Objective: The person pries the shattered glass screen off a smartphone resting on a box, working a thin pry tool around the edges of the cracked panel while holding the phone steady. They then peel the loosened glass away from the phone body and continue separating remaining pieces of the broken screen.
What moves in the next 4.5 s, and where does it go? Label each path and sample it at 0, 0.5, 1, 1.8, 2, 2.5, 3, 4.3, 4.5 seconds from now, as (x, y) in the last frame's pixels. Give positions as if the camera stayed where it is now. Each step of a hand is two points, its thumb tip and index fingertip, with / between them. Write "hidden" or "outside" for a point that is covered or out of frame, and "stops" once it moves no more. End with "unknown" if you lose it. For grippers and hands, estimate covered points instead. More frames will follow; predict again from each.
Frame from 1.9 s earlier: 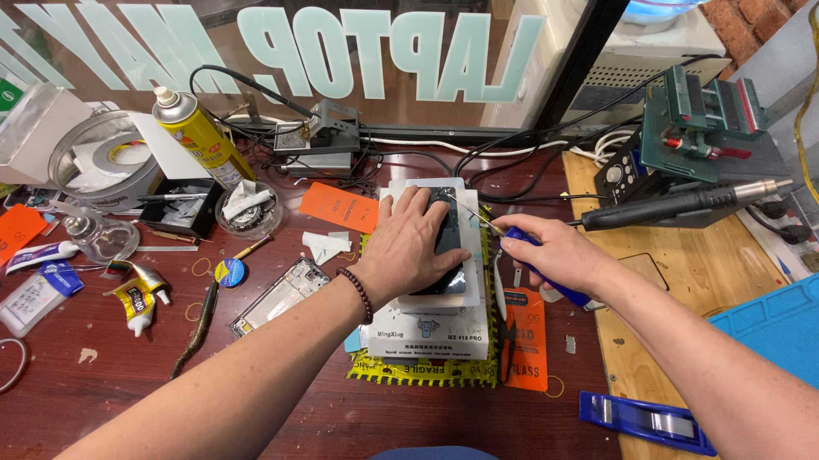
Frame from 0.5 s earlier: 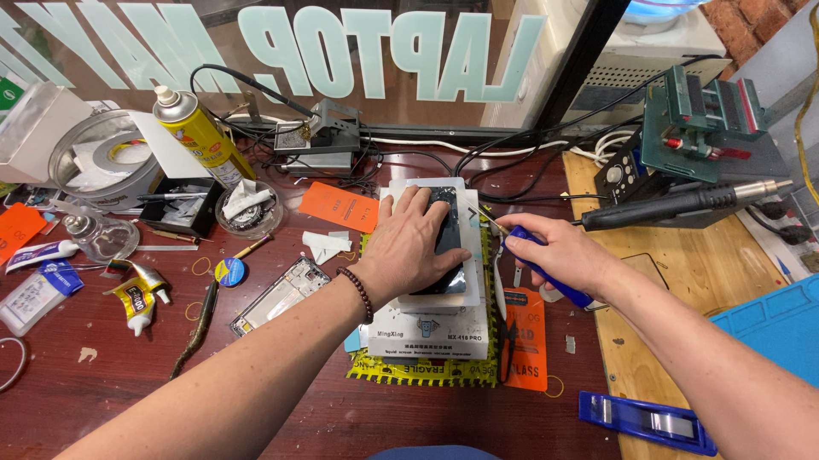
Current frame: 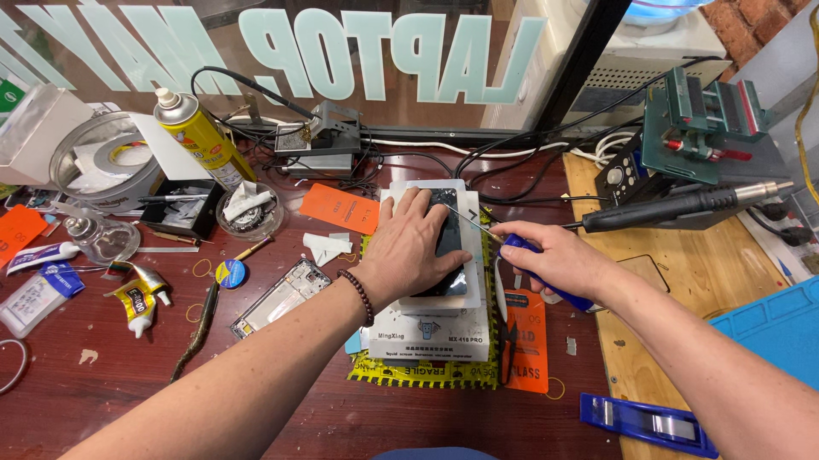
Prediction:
blue rotary tool with thin metal rod: (539, 264) (544, 265) (551, 269) (554, 271) (539, 274) (512, 286) (502, 278) (530, 284) (516, 284)
left hand: (467, 260)/(442, 220) (466, 227)/(448, 190) (440, 202)/(436, 195) (429, 189)/(424, 187) (408, 198)/(417, 199) (407, 272)/(403, 283) (378, 261)/(370, 281) (391, 175)/(397, 167) (422, 189)/(417, 180)
right hand: (499, 252)/(489, 234) (516, 247)/(503, 226) (523, 252)/(509, 229) (520, 256)/(505, 233) (505, 272)/(483, 243) (481, 308)/(444, 274) (474, 302)/(438, 267) (489, 267)/(500, 252) (478, 274)/(491, 263)

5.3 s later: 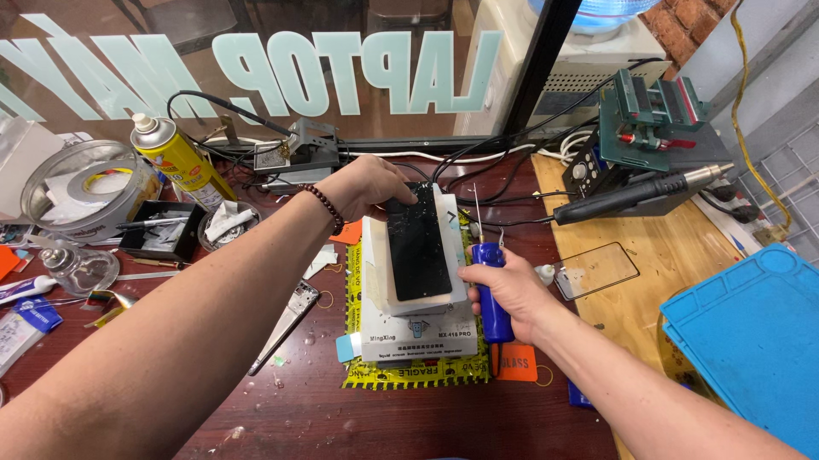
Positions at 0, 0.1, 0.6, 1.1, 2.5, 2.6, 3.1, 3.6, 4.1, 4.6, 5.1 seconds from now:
blue rotary tool with thin metal rod: (491, 282) (490, 282) (494, 239) (479, 224) (481, 252) (478, 250) (479, 256) (482, 255) (475, 234) (482, 251) (514, 274)
black phone screen panel: (417, 240) (416, 241) (417, 242) (416, 247) (404, 214) (404, 213) (412, 231) (415, 238) (413, 219) stops
left hand: (414, 200)/(414, 191) (413, 200)/(414, 191) (420, 203)/(424, 197) (423, 210)/(427, 200) (387, 230)/(386, 224) (384, 228)/(381, 226) (392, 241)/(387, 236) (380, 221)/(374, 241) (384, 206)/(381, 209) (416, 262)/(382, 219) (426, 256)/(392, 227)
right hand: (460, 272)/(466, 254) (459, 271)/(465, 252) (464, 222)/(472, 209) (447, 213)/(455, 205) (452, 246)/(461, 230) (451, 242)/(461, 228) (453, 245)/(466, 238) (453, 246)/(467, 235) (446, 227)/(461, 213) (442, 238)/(460, 228) (486, 280)/(464, 249)

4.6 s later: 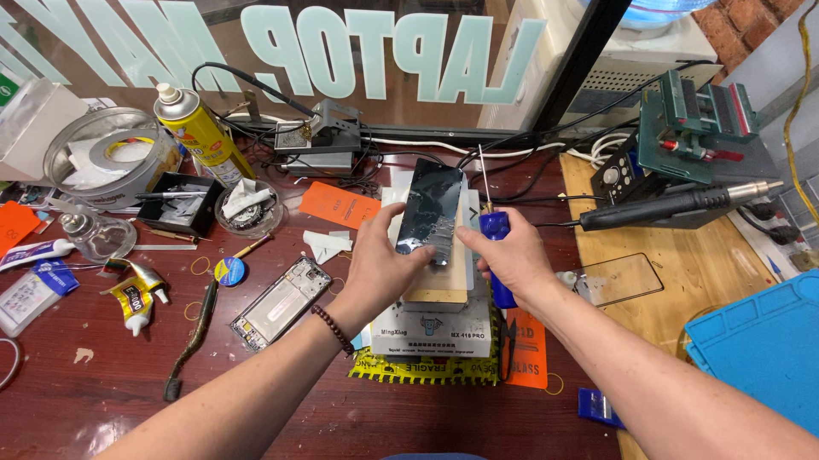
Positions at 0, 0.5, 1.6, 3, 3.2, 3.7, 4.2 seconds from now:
blue rotary tool with thin metal rod: (499, 249) (531, 276) (528, 290) (529, 280) stops
right hand: (459, 232)/(477, 224) (501, 280)/(481, 246) (496, 292)/(478, 273) (497, 286)/(474, 264) (495, 284)/(475, 263) (498, 282)/(475, 260) (490, 278)/(472, 258)

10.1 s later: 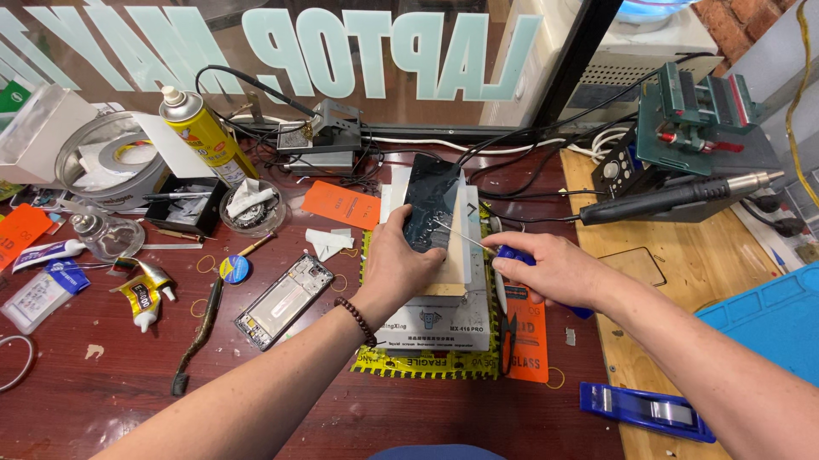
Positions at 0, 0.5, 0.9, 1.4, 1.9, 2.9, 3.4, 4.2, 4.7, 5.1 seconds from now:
blue rotary tool with thin metal rod: (529, 268) (526, 265) (524, 267) (520, 263) (518, 270) (527, 270) (522, 272) (531, 278) (530, 278) (534, 287)
right hand: (492, 268)/(481, 246) (489, 264)/(479, 246) (490, 267)/(478, 245) (484, 264)/(475, 242) (484, 271)/(472, 248) (493, 272)/(481, 250) (487, 276)/(470, 253) (495, 281)/(481, 258) (494, 277)/(485, 256) (502, 290)/(485, 268)

